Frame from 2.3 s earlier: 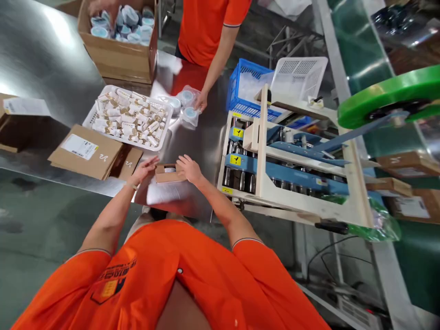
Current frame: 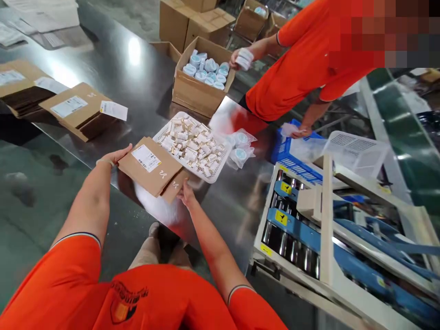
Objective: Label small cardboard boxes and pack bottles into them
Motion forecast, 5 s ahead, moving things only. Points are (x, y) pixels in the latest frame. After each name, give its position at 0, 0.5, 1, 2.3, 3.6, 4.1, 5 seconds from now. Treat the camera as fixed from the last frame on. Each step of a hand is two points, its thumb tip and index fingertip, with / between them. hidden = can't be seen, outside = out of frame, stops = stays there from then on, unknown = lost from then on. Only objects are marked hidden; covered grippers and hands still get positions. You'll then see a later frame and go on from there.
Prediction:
small labeled cardboard box: (150, 165) (159, 191) (166, 191) (230, 236) (222, 214) (216, 217) (216, 213)
stack of flattened cardboard boxes: (154, 171) (159, 194) (164, 196) stops
plastic-bagged blue and white jars: hidden hidden hidden (244, 159) (244, 159) (238, 178) (223, 218)
left hand: (137, 142)/(136, 158) (143, 164)/(141, 171) (149, 187)/(146, 181) (242, 227)/(241, 232) (213, 223)/(221, 201) (206, 223)/(219, 207) (223, 226)/(224, 214)

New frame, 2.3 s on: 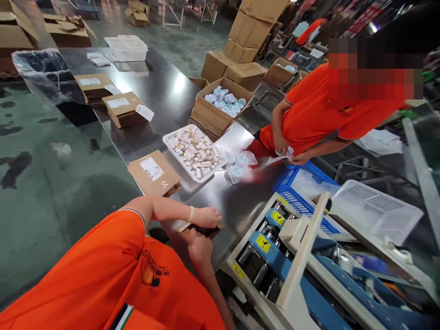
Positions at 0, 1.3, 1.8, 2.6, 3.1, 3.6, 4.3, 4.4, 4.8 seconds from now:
small labeled cardboard box: (201, 231) (201, 209) (198, 210) (196, 206) (200, 210) (197, 205) (204, 215) stops
plastic-bagged blue and white jars: (235, 172) (235, 172) (223, 184) (198, 210) (199, 209) (201, 211) (203, 214) (205, 217) hidden
small white and gold bottle: hidden hidden hidden hidden (213, 164) (199, 206) hidden hidden hidden
left hand: (214, 225)/(212, 230) (189, 214)/(203, 198) (184, 213)/(200, 203) (197, 218)/(202, 210) (197, 219)/(193, 213) (197, 216)/(195, 212) (198, 211)/(201, 203) (200, 215)/(201, 206) (200, 218)/(203, 202)
right hand: (189, 235)/(185, 236) (220, 198)/(219, 199) unknown

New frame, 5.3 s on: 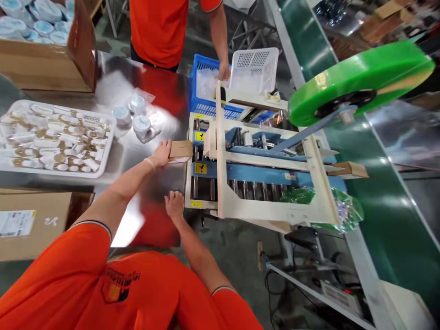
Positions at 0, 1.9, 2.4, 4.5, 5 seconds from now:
small labeled cardboard box: (31, 225) (126, 207) (115, 229) (137, 198) (135, 200)
plastic-bagged blue and white jars: (144, 127) (144, 127) (144, 127) hidden (138, 202)
left hand: (179, 162)/(172, 142) (118, 192)/(118, 199) (128, 206)/(134, 203) (135, 212)/(129, 190) (139, 213)/(141, 199)
right hand: (166, 197)/(169, 194) (155, 198)/(145, 190) (127, 231)/(127, 232) unknown

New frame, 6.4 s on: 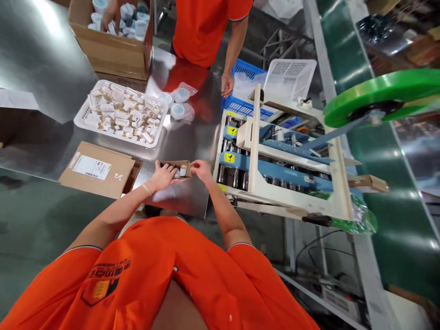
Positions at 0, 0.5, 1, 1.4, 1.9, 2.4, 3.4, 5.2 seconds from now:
small labeled cardboard box: (175, 171) (173, 171) (175, 170) (205, 138) hidden hidden hidden hidden
small labeled cardboard box: (98, 170) (98, 170) (98, 170) (98, 170) (98, 170) (108, 170) (177, 180) (169, 168)
right hand: (190, 167)/(187, 165) (183, 179)/(180, 181) (185, 171)/(182, 164) (197, 173)/(199, 171) (200, 175)/(200, 174) (130, 168)/(134, 167) (175, 194)/(168, 190) (182, 102)/(185, 100)

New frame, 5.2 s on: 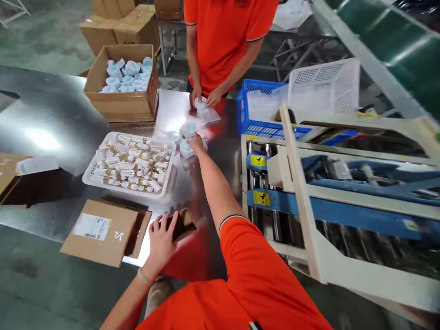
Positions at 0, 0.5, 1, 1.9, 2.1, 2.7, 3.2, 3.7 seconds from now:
small labeled cardboard box: (179, 225) (180, 226) (176, 230) (170, 232) (178, 230) (189, 235) (191, 229) (246, 177)
plastic-bagged blue and white jars: (189, 148) (191, 185) (183, 226) hidden hidden hidden hidden hidden
small white and gold bottle: hidden hidden hidden (178, 219) (188, 219) (192, 227) hidden hidden
left hand: (171, 237)/(175, 213) (181, 237)/(176, 210) (183, 234)/(183, 219) (182, 234)/(179, 228) (184, 237)/(185, 232) (183, 231)/(182, 214) (184, 236)/(179, 208) (235, 186)/(230, 163)
right hand: (189, 140)/(193, 136) (192, 194)/(191, 182) (176, 222)/(177, 216) (181, 223)/(180, 222) (205, 216)/(201, 213) (201, 239)/(198, 242) (204, 225)/(200, 214) (215, 223)/(218, 218)

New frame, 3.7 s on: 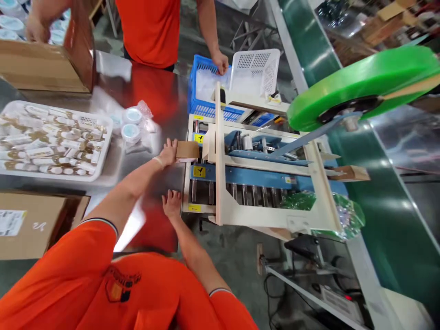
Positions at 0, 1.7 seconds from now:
small labeled cardboard box: (24, 225) (116, 214)
right hand: (164, 196)/(168, 191) (145, 208)/(136, 199)

